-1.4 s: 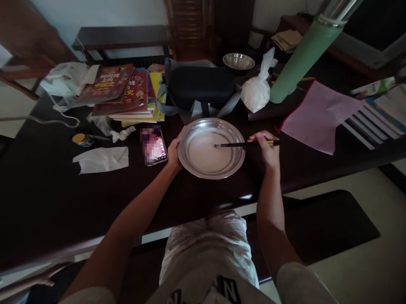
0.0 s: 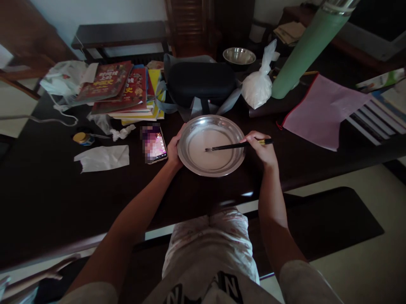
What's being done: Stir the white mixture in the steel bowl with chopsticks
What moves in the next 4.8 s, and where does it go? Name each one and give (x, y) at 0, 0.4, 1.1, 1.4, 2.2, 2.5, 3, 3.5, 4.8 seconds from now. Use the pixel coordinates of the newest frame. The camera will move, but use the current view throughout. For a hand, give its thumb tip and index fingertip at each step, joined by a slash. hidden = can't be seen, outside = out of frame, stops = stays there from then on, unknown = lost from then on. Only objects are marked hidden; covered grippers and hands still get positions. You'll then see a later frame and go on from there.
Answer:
black chopsticks with gold bands: (239, 145) (239, 146) (241, 146) (247, 145) (244, 147) (246, 145) (238, 146) (244, 142) (240, 147)
right hand: (247, 136)/(243, 144) (248, 136)/(244, 144) (249, 134)/(245, 143) (254, 131)/(249, 140) (251, 134)/(246, 143) (254, 131)/(248, 139) (246, 137)/(244, 145) (251, 132)/(247, 140) (247, 136)/(245, 145)

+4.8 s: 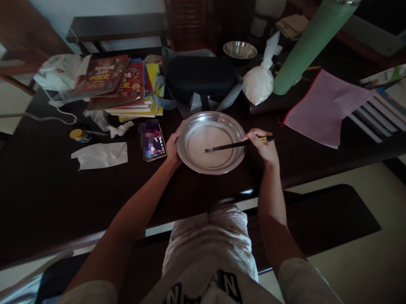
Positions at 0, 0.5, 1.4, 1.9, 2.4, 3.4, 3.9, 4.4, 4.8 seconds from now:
left hand: (181, 130)/(188, 120) (181, 130)/(188, 120) (182, 131)/(188, 124) (181, 130)/(188, 122) (149, 132)/(157, 114) (176, 129)/(182, 128) (178, 131)/(187, 134) stops

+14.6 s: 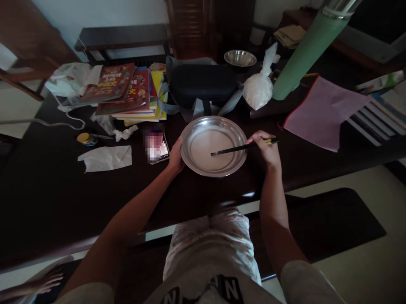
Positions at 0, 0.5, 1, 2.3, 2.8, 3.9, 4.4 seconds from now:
black chopsticks with gold bands: (244, 147) (243, 142) (245, 146) (247, 141) (248, 145) (243, 140) (251, 142)
right hand: (252, 133)/(248, 143) (251, 133)/(247, 141) (252, 133)/(249, 142) (254, 129)/(250, 138) (254, 128)/(250, 137) (250, 130)/(247, 138) (258, 126)/(252, 135)

